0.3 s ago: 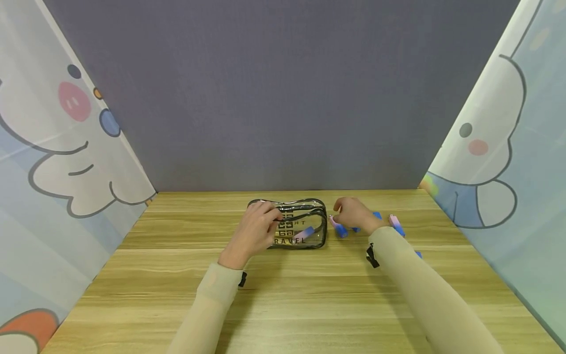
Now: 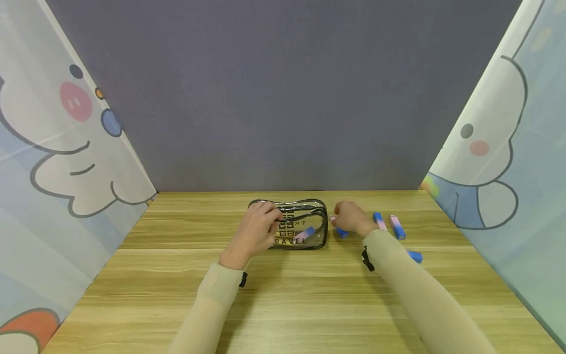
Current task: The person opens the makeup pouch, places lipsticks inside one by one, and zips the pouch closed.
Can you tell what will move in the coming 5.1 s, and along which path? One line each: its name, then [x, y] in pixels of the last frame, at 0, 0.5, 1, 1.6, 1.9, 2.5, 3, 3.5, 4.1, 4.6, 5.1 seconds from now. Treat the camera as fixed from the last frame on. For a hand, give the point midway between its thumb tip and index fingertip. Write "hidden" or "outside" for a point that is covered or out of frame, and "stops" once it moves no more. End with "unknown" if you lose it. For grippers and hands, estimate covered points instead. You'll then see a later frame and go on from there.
pink and blue lighter-shaped tube: [339, 227] [338, 226] [337, 226] [337, 226] [338, 222] [339, 215] [340, 210] [337, 202] [325, 198] [316, 197] [307, 197]
right hand: [335, 219] [335, 224] [337, 229] [335, 228] [336, 224] [343, 219] [340, 213] [336, 206] [323, 200] [313, 200] [305, 200]

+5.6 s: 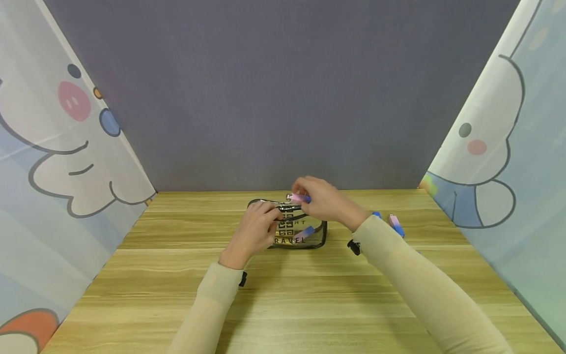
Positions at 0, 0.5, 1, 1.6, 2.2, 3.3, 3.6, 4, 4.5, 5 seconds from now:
pink and blue lighter-shaped tube: [300, 198] [297, 203] [296, 206] [293, 208] [303, 232] stops
right hand: [297, 201] [294, 205] [293, 208] [294, 210] [296, 210] [324, 204] [332, 200] [340, 201] [343, 208] [347, 214]

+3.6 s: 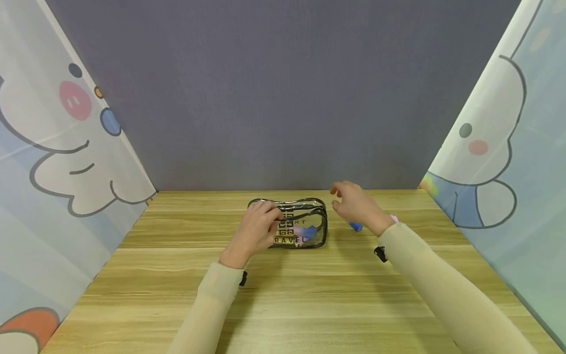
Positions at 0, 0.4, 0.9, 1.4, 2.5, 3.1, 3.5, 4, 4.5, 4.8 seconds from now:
pink and blue lighter-shaped tube: [355, 225] [355, 225] [355, 225] [350, 221] [346, 217] [345, 213] [343, 212] [340, 207] [337, 202] [333, 199]
right hand: [333, 200] [341, 201] [344, 208] [348, 214] [346, 218] [346, 216] [344, 216] [342, 211] [338, 206] [334, 201]

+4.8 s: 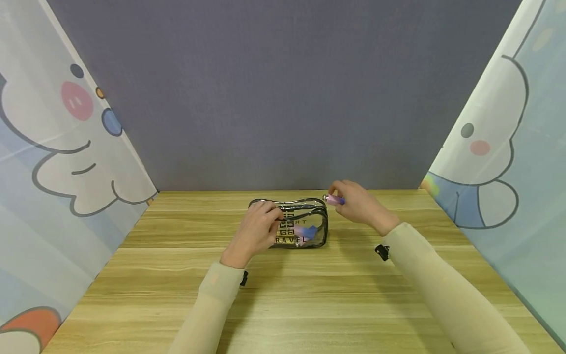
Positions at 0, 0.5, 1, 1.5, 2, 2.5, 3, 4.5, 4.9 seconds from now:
pink and blue lighter-shaped tube: [334, 200] [328, 197] [318, 195] [308, 195] [303, 199] [297, 203] [295, 206] [305, 230] [305, 230]
right hand: [335, 201] [325, 198] [315, 196] [303, 197] [296, 200] [293, 206] [293, 209] [313, 207] [333, 206]

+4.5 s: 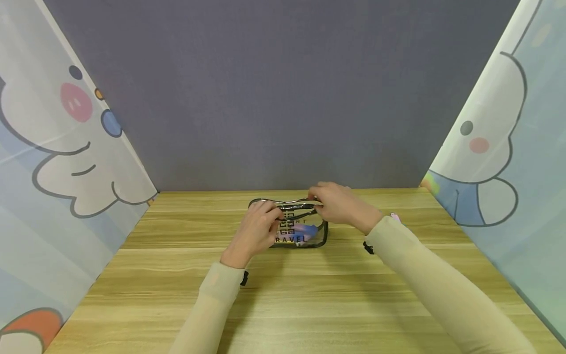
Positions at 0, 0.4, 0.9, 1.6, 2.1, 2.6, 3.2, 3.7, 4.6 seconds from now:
pink and blue lighter-shaped tube: [396, 218] [396, 218] [396, 218] [396, 218] [396, 218] [395, 226] [395, 224] [395, 224] [382, 215]
right hand: [313, 206] [333, 204] [354, 205] [382, 210] [393, 216] [399, 220] [401, 223] [403, 225] [387, 216]

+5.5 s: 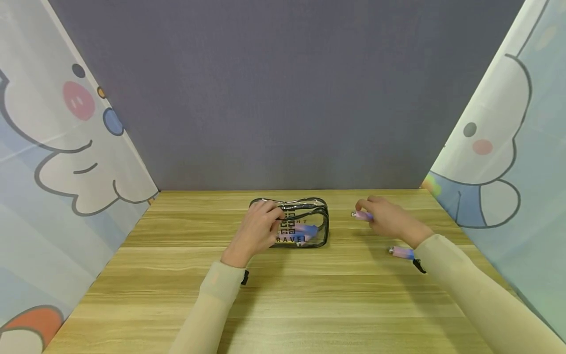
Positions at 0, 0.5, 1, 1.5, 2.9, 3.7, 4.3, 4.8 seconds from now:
pink and blue lighter-shaped tube: [363, 215] [354, 215] [345, 208] [335, 201] [307, 200] [298, 205] [294, 208] [306, 228]
right hand: [368, 218] [359, 218] [347, 210] [336, 203] [306, 202] [297, 206] stops

